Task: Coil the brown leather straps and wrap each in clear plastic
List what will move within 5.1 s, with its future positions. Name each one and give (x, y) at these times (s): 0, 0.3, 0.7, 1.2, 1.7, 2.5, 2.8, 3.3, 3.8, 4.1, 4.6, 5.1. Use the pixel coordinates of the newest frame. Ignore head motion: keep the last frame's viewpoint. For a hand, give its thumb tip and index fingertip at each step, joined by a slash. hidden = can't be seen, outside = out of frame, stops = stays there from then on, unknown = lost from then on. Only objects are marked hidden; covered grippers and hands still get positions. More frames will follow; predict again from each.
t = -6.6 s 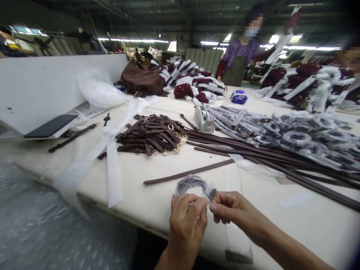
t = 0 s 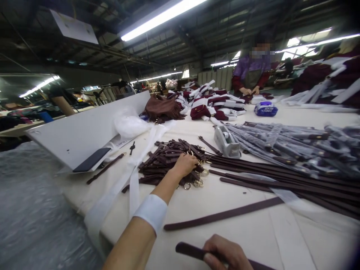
long brown leather strap: hidden (223, 243) outside hidden hidden hidden hidden hidden outside outside hidden hidden
short brown strap with gold buckle: (191, 159) (196, 141) (219, 245) outside outside outside outside outside outside (204, 242) (212, 216) (218, 230)
left hand: (196, 167)/(199, 166) (196, 143)/(200, 142) (228, 214)/(227, 200) outside/(246, 247) outside outside outside outside outside outside/(245, 259) (252, 269)/(253, 263) outside

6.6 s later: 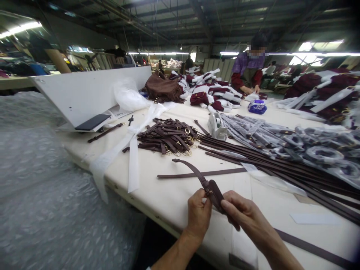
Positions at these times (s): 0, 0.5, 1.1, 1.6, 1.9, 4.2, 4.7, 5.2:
long brown leather strap: (292, 239) (297, 242) (302, 244) (313, 253) (258, 230) hidden outside (345, 247)
short brown strap with gold buckle: (197, 173) (200, 174) (199, 179) (204, 174) (204, 176) hidden (227, 153) (198, 166)
left hand: (211, 194)/(213, 200) (211, 199)/(214, 206) (215, 203)/(220, 204) (212, 205)/(218, 210) (218, 208)/(223, 211) unknown
right hand: (222, 202)/(224, 213) (222, 204)/(227, 218) (217, 190)/(223, 201) (222, 189)/(214, 183) (217, 177)/(213, 181) unknown

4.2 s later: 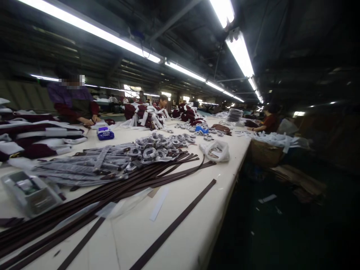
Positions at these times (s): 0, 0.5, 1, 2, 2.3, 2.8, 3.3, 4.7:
long brown leather strap: hidden (170, 223) outside outside outside outside outside outside

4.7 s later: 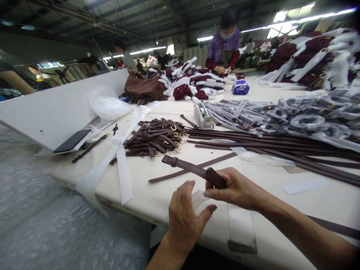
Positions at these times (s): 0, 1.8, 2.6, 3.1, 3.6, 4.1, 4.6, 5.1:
long brown leather strap: (321, 224) hidden (313, 178) (327, 193) (310, 182) (256, 178) (273, 188) (216, 201)
short brown strap with gold buckle: (188, 167) (230, 212) (217, 207) (222, 211) (205, 208) (198, 208) (178, 216) (182, 218)
clear plastic sleeve: (200, 202) (215, 214) (211, 208) (216, 213) (165, 214) (169, 216) (172, 218) (150, 269)
left hand: (213, 203)/(196, 182) (223, 224)/(216, 201) (206, 203)/(211, 200) (213, 211)/(222, 209) (212, 215)/(209, 204) (211, 233)/(205, 188) (188, 240)/(179, 231) (197, 241)/(189, 229)

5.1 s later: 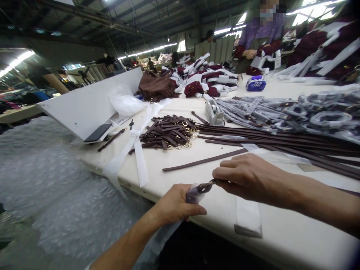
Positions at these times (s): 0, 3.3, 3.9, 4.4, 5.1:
long brown leather strap: (225, 181) (50, 230) hidden hidden hidden

